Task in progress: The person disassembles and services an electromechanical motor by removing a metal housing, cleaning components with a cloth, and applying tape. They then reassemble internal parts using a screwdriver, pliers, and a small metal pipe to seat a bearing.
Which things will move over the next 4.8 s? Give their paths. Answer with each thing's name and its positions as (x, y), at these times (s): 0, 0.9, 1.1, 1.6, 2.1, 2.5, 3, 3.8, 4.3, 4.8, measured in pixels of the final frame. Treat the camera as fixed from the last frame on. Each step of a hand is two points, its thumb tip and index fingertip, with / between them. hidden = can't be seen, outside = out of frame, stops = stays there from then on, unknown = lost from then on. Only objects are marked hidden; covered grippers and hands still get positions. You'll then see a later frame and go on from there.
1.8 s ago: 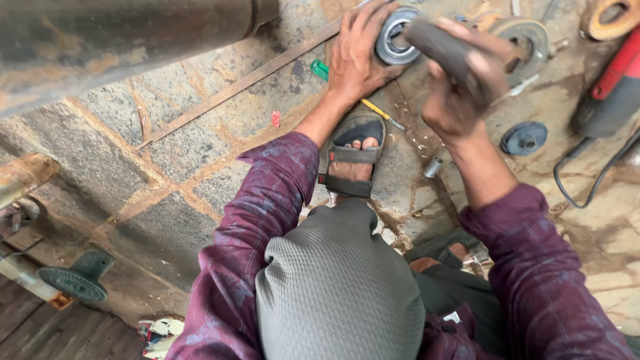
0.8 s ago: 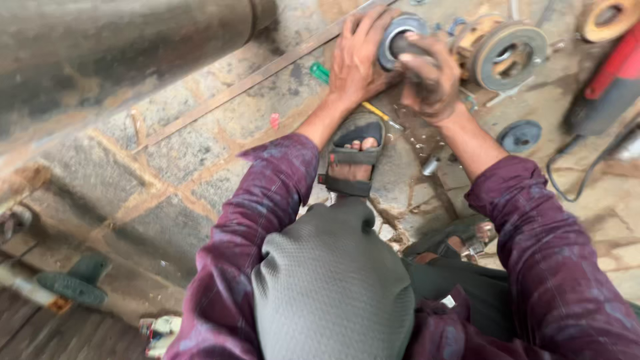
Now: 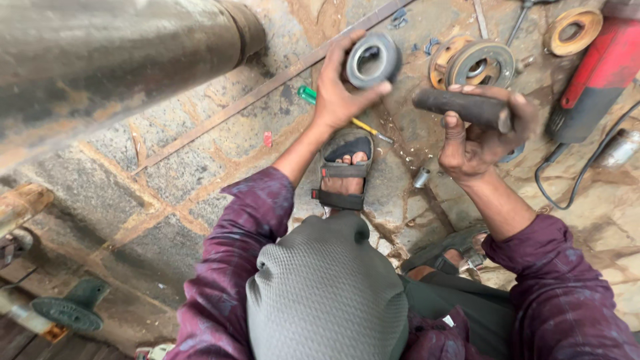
grey metal cup-shaped housing: (373, 61) (366, 66) (383, 89) (380, 66) (381, 53) (382, 53) (388, 48) (393, 47) (391, 39) (390, 47)
dark metal rod: (462, 108) (420, 144) (422, 138) (426, 142) (439, 98) (411, 69) (425, 77) (404, 70) (405, 50) (410, 67)
left hand: (388, 86)/(358, 34) (379, 89)/(357, 39) (384, 115)/(379, 64) (369, 95)/(386, 41) (394, 78)/(369, 19) (393, 76)/(369, 19) (389, 77)/(376, 19) (381, 76)/(382, 19) (388, 66)/(380, 9) (382, 68)/(375, 17)
right hand: (447, 114)/(510, 100) (409, 155)/(417, 131) (407, 151)/(422, 125) (416, 138)/(426, 124) (431, 99)/(465, 94) (406, 77)/(436, 66) (413, 86)/(433, 83) (394, 77)/(400, 57) (386, 60)/(399, 54) (401, 89)/(417, 89)

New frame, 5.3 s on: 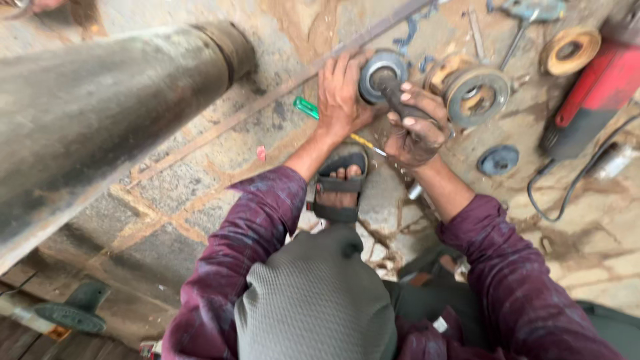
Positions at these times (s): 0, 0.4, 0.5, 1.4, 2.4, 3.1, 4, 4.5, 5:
grey metal cup-shaped housing: (383, 77) (384, 81) (385, 77) (379, 75) (382, 66) (379, 72) (384, 66) (378, 88) (363, 127)
dark metal rod: (400, 100) (404, 109) (397, 105) (390, 92) (393, 86) (390, 90) (391, 104) (455, 180) (411, 179)
left hand: (387, 101)/(369, 52) (395, 104)/(365, 61) (391, 104)/(365, 60) (382, 93)/(354, 56) (374, 82)/(364, 48) (377, 84)/(360, 53) (383, 86)/(362, 51) (392, 113)/(364, 65) (319, 123)/(384, 115)
right hand: (391, 112)/(411, 120) (398, 120)/(415, 130) (388, 115)/(403, 126) (382, 94)/(398, 99) (383, 87)/(399, 96) (379, 85)/(394, 87) (383, 100)/(397, 113) (452, 160)/(494, 169) (403, 168)/(417, 149)

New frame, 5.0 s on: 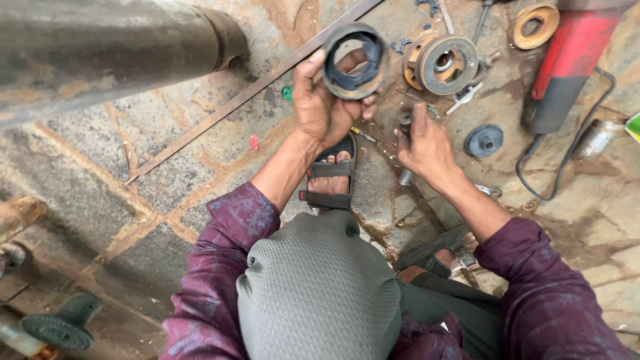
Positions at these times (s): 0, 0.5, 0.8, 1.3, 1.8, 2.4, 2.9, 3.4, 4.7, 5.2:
grey metal cup-shaped housing: (354, 61) (373, 79) (403, 109) (434, 121) (442, 113) (427, 121) (424, 70) (439, 56) (432, 52) (431, 50)
left hand: (313, 55)/(372, 53) (340, 83)/(368, 74) (377, 107)/(402, 93) (408, 136)/(436, 93) (427, 148)/(436, 71) (416, 141)/(420, 87) (426, 91)/(425, 38) (434, 87)/(436, 31) (427, 62)/(413, 11) (426, 63)/(414, 13)
right hand: (397, 129)/(409, 107) (407, 136)/(415, 110) (433, 155)/(461, 110) (455, 133)/(467, 99) (455, 158)/(477, 83) (432, 152)/(443, 93) (468, 103)/(480, 74) unknown

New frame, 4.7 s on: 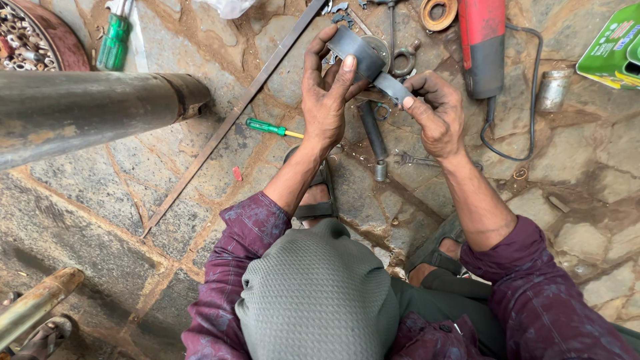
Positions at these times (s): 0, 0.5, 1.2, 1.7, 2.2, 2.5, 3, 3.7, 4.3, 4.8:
grey metal cup-shaped housing: (356, 55) (352, 54) (349, 55) (355, 55) (353, 59) (356, 61) (357, 62) (357, 65) (356, 61) (375, 58)
narrow grey ring: (395, 90) (390, 91) (386, 91) (389, 91) (391, 93) (394, 95) (396, 97) (402, 99) (422, 100) (421, 119)
left hand: (351, 64)/(332, 30) (350, 65)/(332, 31) (348, 66)/(329, 32) (350, 66)/(329, 30) (354, 71)/(329, 36) (362, 79)/(330, 39) (357, 79)/(331, 41) (346, 72)/(333, 42) (348, 64)/(337, 33) (372, 60)/(362, 25)
right hand: (407, 101)/(404, 95) (401, 102)/(401, 95) (399, 101)/(399, 95) (397, 103)/(397, 96) (395, 104)/(394, 99) (394, 107)/(395, 102) (393, 109)/(395, 105) (396, 112)/(396, 108) (414, 104)/(419, 105) (457, 69)/(505, 49)

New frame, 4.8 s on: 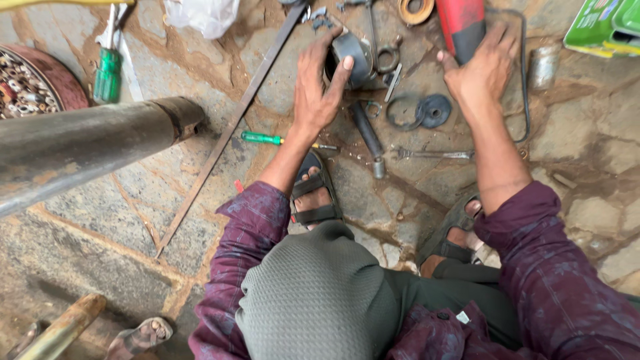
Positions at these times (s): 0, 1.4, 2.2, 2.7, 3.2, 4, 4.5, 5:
grey metal cup-shaped housing: (349, 59) (328, 74) (328, 74) (328, 74) (328, 74) (338, 77) stops
red and grey angle grinder: (462, 25) (376, 34) (379, 35) (387, 42) (485, 61) (449, 94) stops
left hand: (349, 61)/(335, 30) (404, 51)/(412, 42) (405, 64)/(416, 46) (421, 71)/(434, 60) (416, 122)/(402, 90) (376, 86)/(341, 44) (375, 81)/(343, 52) (378, 81)/(348, 54)
right hand: (442, 58)/(488, 31) (428, 128)/(428, 102) (424, 119)/(423, 108) (454, 124)/(459, 57) (464, 84)/(464, 47) (438, 113)/(441, 91) stops

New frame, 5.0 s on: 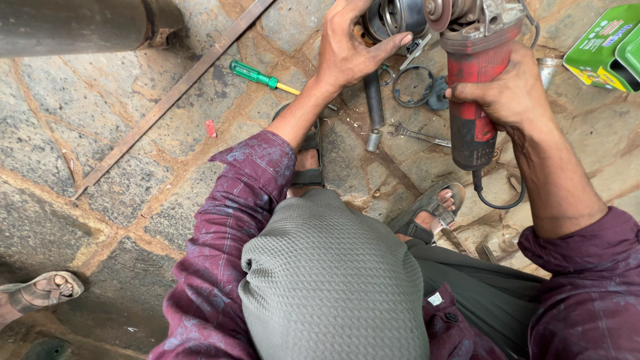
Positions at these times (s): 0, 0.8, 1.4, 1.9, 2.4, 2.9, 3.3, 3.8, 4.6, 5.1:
grey metal cup-shaped housing: (397, 14) (398, 15) (398, 15) (398, 15) (397, 16) (398, 15) (398, 15) outside stops

